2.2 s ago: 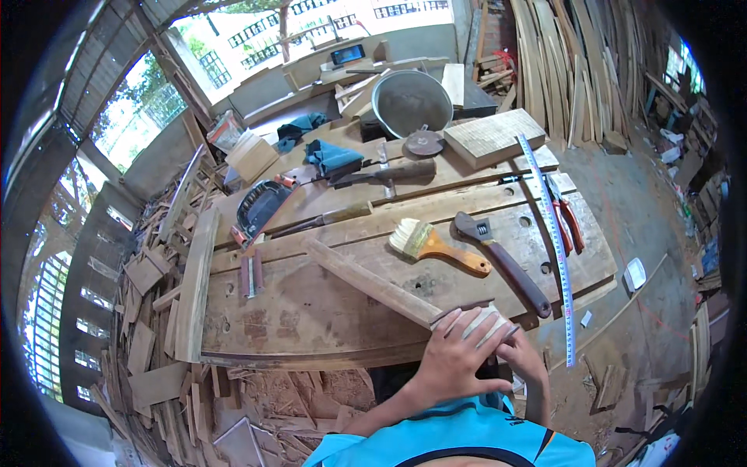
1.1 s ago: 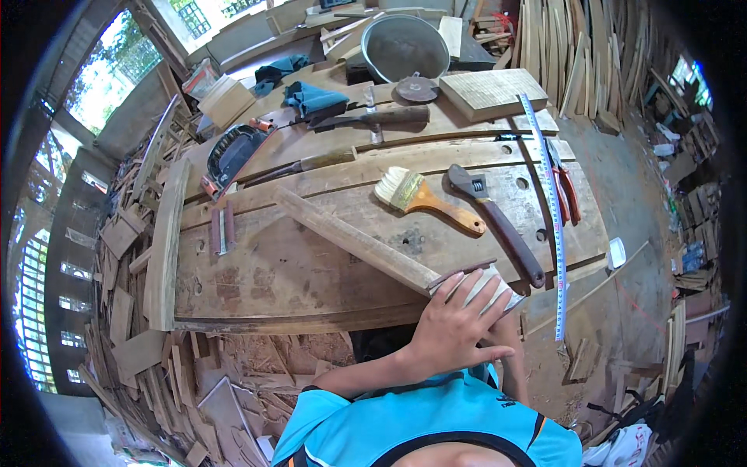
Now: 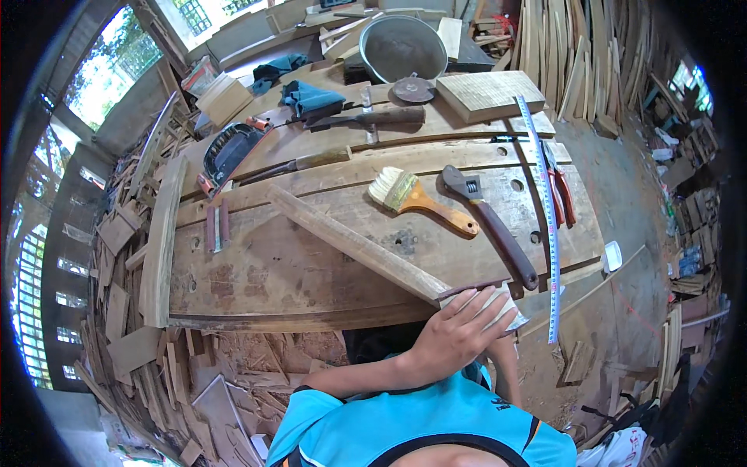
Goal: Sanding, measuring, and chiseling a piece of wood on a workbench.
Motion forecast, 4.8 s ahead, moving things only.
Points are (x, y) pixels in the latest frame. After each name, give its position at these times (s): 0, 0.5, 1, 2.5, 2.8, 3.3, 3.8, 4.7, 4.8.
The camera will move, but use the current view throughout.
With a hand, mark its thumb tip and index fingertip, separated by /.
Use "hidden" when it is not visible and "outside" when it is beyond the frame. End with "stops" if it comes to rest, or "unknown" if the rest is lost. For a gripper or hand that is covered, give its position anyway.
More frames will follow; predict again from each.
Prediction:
curved wooden board: (376, 258) (382, 260) (375, 258) (374, 253) (377, 257) (378, 253) (387, 273) (377, 265) (375, 267)
sandpaper block: (487, 306) (322, 202) (274, 181) (467, 292) (287, 189) (449, 287) (332, 225) (293, 201) (318, 215)
left hand: (488, 334)/(512, 307) (337, 220)/(335, 202) (282, 192)/(285, 176) (482, 332)/(478, 283) (319, 208)/(307, 187) (471, 333)/(468, 280) (376, 270)/(357, 224) (326, 239)/(316, 205) (356, 264)/(349, 224)
right hand: (457, 325)/(466, 291) (447, 321)/(456, 294) (445, 321)/(457, 294) (452, 321)/(463, 298) (445, 321)/(458, 298) (446, 346)/(442, 330) (464, 323)/(448, 332) (455, 329)/(442, 328) (455, 327)/(442, 324)

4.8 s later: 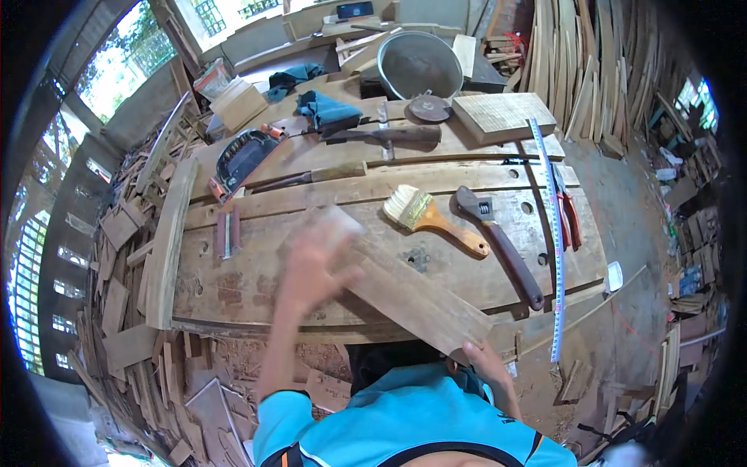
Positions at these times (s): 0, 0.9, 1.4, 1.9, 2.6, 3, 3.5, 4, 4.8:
sandpaper block: (333, 230) (428, 306) (417, 304) (426, 307) (334, 231) (376, 269) (346, 241) (334, 230) (443, 296)
left hand: (369, 280)/(364, 240) (447, 340)/(443, 306) (426, 305)/(426, 286) (437, 325)/(453, 301) (383, 280)/(371, 231) (411, 322)/(398, 258) (389, 297)/(373, 235) (377, 284)/(365, 229) (466, 344)/(470, 284)
right hand: (462, 344)/(449, 341) (465, 354)/(452, 346) (461, 354)/(449, 343) (461, 354)/(448, 339) (457, 353)/(445, 344) (462, 357)/(440, 345) (461, 366)/(435, 348) (460, 368)/(437, 347) (475, 370)/(436, 349)

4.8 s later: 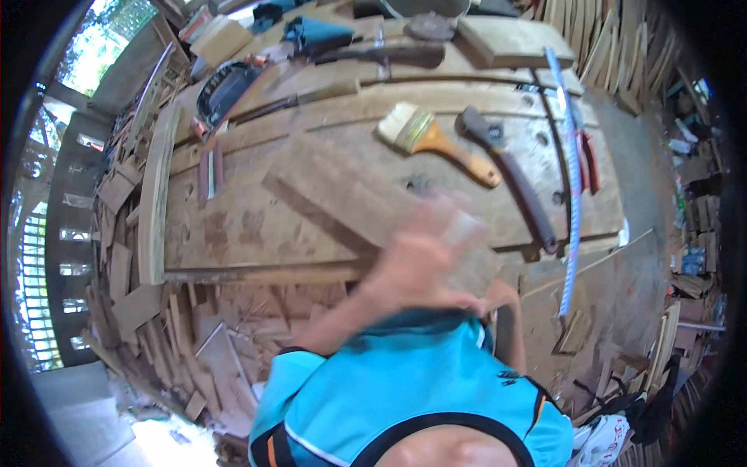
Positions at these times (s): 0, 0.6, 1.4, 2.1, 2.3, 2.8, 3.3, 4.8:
sandpaper block: (449, 230) (460, 267) (438, 250) (251, 175) (264, 172) (273, 176) (218, 148) (242, 150)
measuring tape strip: (574, 175) (574, 175) (574, 175) (574, 175) (574, 175) (578, 146) (400, 191) (383, 219)
left hand: (472, 288)/(480, 218) (474, 326)/(481, 252) (465, 310)/(467, 237) (262, 187)/(255, 156) (288, 195)/(267, 153) (299, 201)/(272, 153) (258, 149)/(252, 132) (271, 153)/(268, 153)
right hand: (479, 318)/(439, 289) (505, 305)/(437, 284) (486, 280)/(442, 286) (484, 248)/(443, 274) (513, 263)/(491, 293) (575, 225)/(583, 216) (495, 258)/(488, 243) (491, 291)/(481, 275)

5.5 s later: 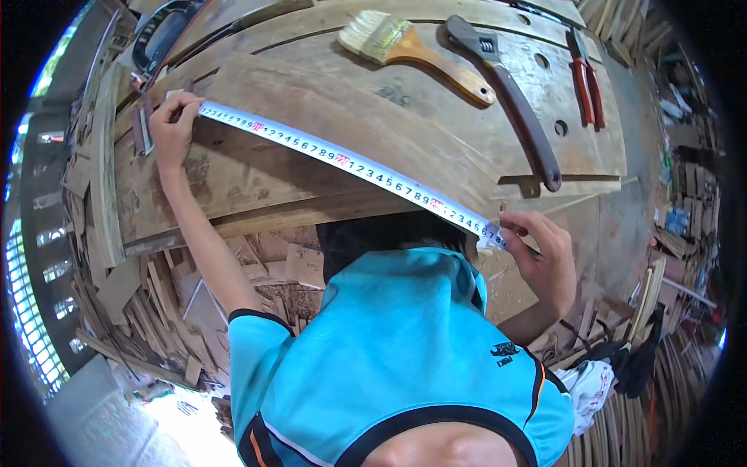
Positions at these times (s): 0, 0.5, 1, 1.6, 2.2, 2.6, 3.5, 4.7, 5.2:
measuring tape strip: (348, 162) (351, 171) (351, 168) (365, 129) (370, 119) (376, 122) (377, 114) (348, 176) (349, 177)
left hand: (196, 102)/(198, 104) (197, 102)/(199, 103) (202, 96)/(200, 103) (226, 63)/(223, 66) (221, 56)/(221, 56) (221, 58)/(223, 55) (222, 56)/(222, 53) (198, 101)/(196, 106) (199, 101)/(198, 108)
right hand: (504, 235)/(505, 216) (498, 246)/(497, 236) (496, 243)/(493, 233) (517, 208)/(510, 199) (515, 200)/(510, 190) (513, 201)/(509, 194) (517, 191)/(511, 185) (488, 248)/(482, 239) (487, 250)/(483, 240)

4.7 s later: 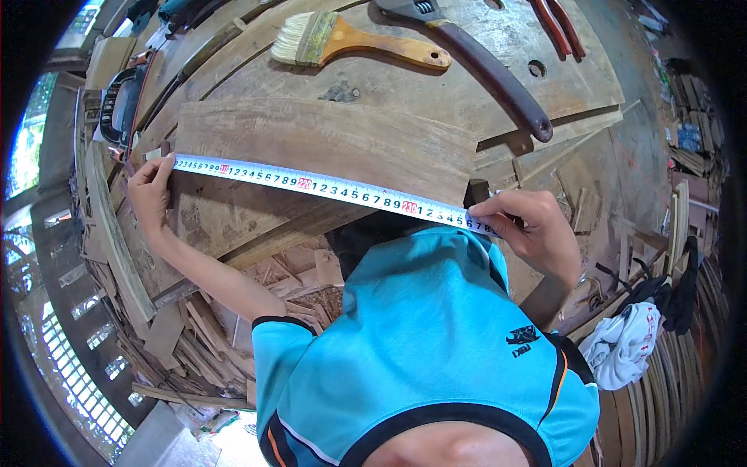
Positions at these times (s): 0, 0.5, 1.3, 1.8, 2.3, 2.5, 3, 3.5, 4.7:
left hand: (170, 157)/(171, 161) (170, 157)/(172, 163) (167, 161)/(170, 165) (163, 156)/(177, 154) (161, 154)/(177, 154) (169, 146)/(183, 146) (161, 154)/(172, 152) (160, 154)/(171, 153) (177, 154)/(176, 160)

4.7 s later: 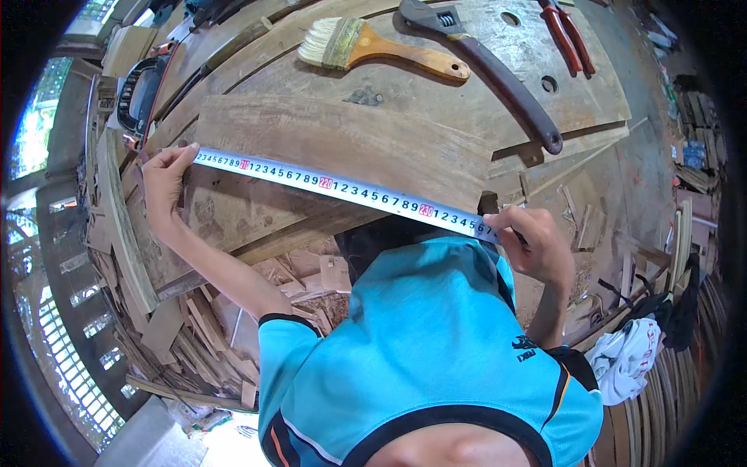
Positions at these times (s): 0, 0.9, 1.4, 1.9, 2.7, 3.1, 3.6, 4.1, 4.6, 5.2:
curved wooden board: (338, 148) (338, 148) (338, 148) (338, 148) (338, 148) (338, 148) (338, 148) (338, 148) (316, 132) (206, 205)
sandpaper block: (177, 146) hidden hidden (151, 154) (176, 153) (181, 151) (184, 143) (177, 148) (192, 146) (163, 153)
measuring tape strip: (334, 186) (335, 181) (421, 18) outside outside stops
paintbrush with orange handle: (373, 46) (373, 46) (373, 46) (373, 46) (370, 37) (178, 129) (422, 184) (217, 103) (310, 239) (253, 308)
left hand: (194, 147)/(192, 153) (194, 145)/(192, 150) (173, 138)/(175, 138) (180, 149)/(168, 128) (191, 145)/(181, 131) (200, 129)/(190, 121) (194, 140)/(183, 131) (199, 140)/(186, 121) (238, 95)/(229, 72) (173, 150)/(166, 128)
right hand: (496, 233)/(489, 222) (491, 218)/(490, 216) (581, 151)/(579, 147) (504, 41)/(500, 15) (427, 64)/(420, 43) (198, 90)/(198, 75) (546, 167)/(503, 142) (244, 104)/(223, 70) (367, 192)/(362, 184) (253, 271)/(263, 250)

